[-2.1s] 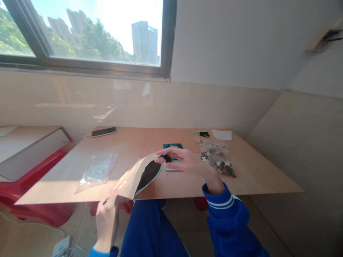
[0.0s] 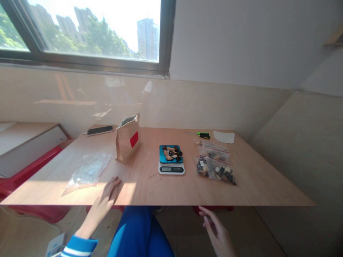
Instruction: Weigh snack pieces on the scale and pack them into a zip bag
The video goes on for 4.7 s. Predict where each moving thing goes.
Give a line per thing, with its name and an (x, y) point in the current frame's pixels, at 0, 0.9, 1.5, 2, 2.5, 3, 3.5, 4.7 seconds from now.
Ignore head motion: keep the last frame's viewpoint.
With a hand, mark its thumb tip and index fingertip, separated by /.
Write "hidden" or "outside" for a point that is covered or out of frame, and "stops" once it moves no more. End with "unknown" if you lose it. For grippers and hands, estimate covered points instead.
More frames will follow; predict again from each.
brown paper pouch with red label: (128, 139) (135, 141) (138, 159) (141, 166) (139, 163) (138, 160) (137, 155) (131, 142)
small tan snack piece: hidden hidden hidden hidden hidden hidden (177, 142) (199, 219)
left hand: (116, 189)/(122, 182) (134, 132)/(136, 132) (137, 166)/(138, 154) (146, 185)/(151, 170) (139, 174)/(144, 162) (135, 162)/(141, 155) (131, 151)/(136, 146) (126, 156)/(122, 149)
right hand: (204, 217)/(199, 209) (177, 201)/(169, 192) (141, 174)/(139, 179) unknown

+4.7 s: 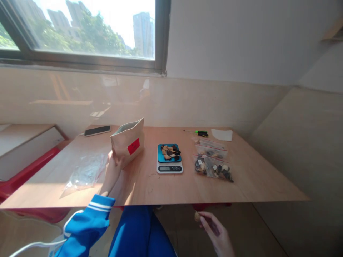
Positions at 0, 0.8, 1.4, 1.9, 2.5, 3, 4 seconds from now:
small tan snack piece: (197, 216) (186, 195) (175, 124) (162, 147) hidden hidden hidden
dark snack piece: hidden hidden hidden hidden (153, 169) (153, 169) (161, 163)
left hand: (124, 156)/(120, 149) (92, 208)/(95, 201) (80, 194)/(85, 186) (86, 199)/(91, 191) (85, 191)/(92, 184) unknown
right hand: (201, 218)/(198, 214) (189, 194)/(185, 193) (174, 129)/(172, 128) (164, 150)/(162, 149) (182, 197)/(176, 193) (160, 178)/(157, 175) (161, 165)/(160, 160)

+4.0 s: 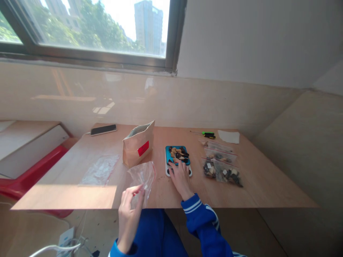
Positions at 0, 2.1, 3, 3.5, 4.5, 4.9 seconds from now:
clear zip bag: (142, 178) (136, 179) (147, 177) (155, 173) (145, 171) (145, 173)
left hand: (142, 192)/(141, 187) (128, 185)/(121, 187) (137, 180)/(134, 180) (152, 171)/(148, 172) (137, 173)/(134, 176) unknown

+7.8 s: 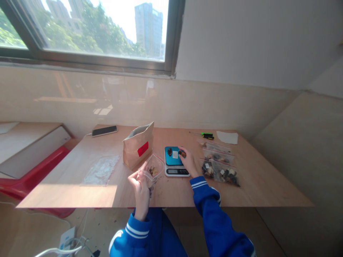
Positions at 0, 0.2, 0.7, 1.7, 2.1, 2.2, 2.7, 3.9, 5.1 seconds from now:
clear zip bag: (152, 172) (154, 173) (153, 172) (158, 180) (173, 184) (177, 186) stops
bunch of dark and tan snack pieces: (153, 172) (155, 173) (154, 172) (160, 184) (178, 189) (181, 192) (179, 191) stops
left hand: (142, 173)/(140, 175) (144, 172)/(142, 174) (141, 172)/(140, 175) (144, 173)/(146, 173) (151, 177)/(160, 175) (157, 178)/(161, 178) (160, 172)/(161, 173) (156, 174)/(155, 175) (158, 178)/(158, 178)
right hand: (179, 154)/(177, 147) (169, 153)/(168, 142) (169, 154)/(166, 149) (173, 164)/(168, 158) (192, 166)/(192, 171) (197, 168)/(197, 172) (200, 173)/(194, 172) (209, 174)/(203, 172) (199, 177)/(198, 176)

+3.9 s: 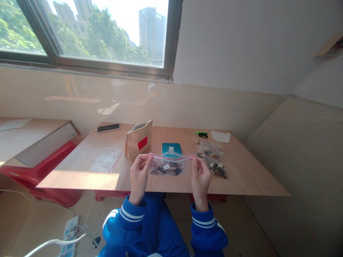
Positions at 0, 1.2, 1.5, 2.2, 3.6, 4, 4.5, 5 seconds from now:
clear zip bag: (169, 166) (168, 168) (168, 170) (169, 169) (170, 175) (170, 175) stops
bunch of dark and tan snack pieces: (168, 168) (167, 170) (167, 173) (169, 173) (171, 177) (170, 178) stops
left hand: (152, 157)/(151, 159) (154, 160)/(154, 162) (154, 161)/(154, 163) (154, 160)/(156, 160) (157, 164)/(156, 166) (160, 166)/(160, 165) (159, 166)/(158, 167) (160, 169)/(161, 168)
right hand: (194, 159)/(191, 159) (187, 162)/(187, 162) (190, 162)/(188, 162) (183, 162)/(181, 161) (189, 162)/(185, 166) (181, 164)/(179, 162) (180, 168)/(178, 168) (177, 172)/(175, 168)

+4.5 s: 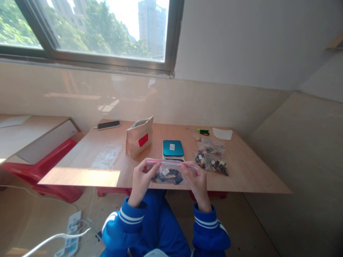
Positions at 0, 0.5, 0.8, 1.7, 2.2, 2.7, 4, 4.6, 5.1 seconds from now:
brown paper pouch with red label: (139, 138) (139, 138) (139, 138) (139, 138) (139, 138) (139, 138) (146, 148) (153, 154) (151, 150)
clear zip bag: (169, 173) (170, 175) (171, 176) (173, 170) (175, 169) (220, 159) (207, 164) stops
bunch of dark and tan snack pieces: (169, 176) (170, 177) (171, 178) (173, 174) (175, 173) (221, 164) (206, 167) stops
left hand: (160, 164)/(160, 164) (161, 166)/(162, 165) (164, 170)/(165, 169) (171, 165)/(171, 165) (174, 165)/(174, 166) (157, 158)/(162, 160) (145, 149)/(146, 142) (157, 169)/(160, 159) (150, 151)/(153, 145)
right hand: (181, 165)/(180, 165) (178, 169)/(176, 166) (178, 168)/(177, 170) (176, 166)/(176, 166) (177, 165)/(177, 167) (226, 148)/(235, 147) (151, 160)/(149, 164) (149, 171)/(148, 159) (152, 156)/(143, 158)

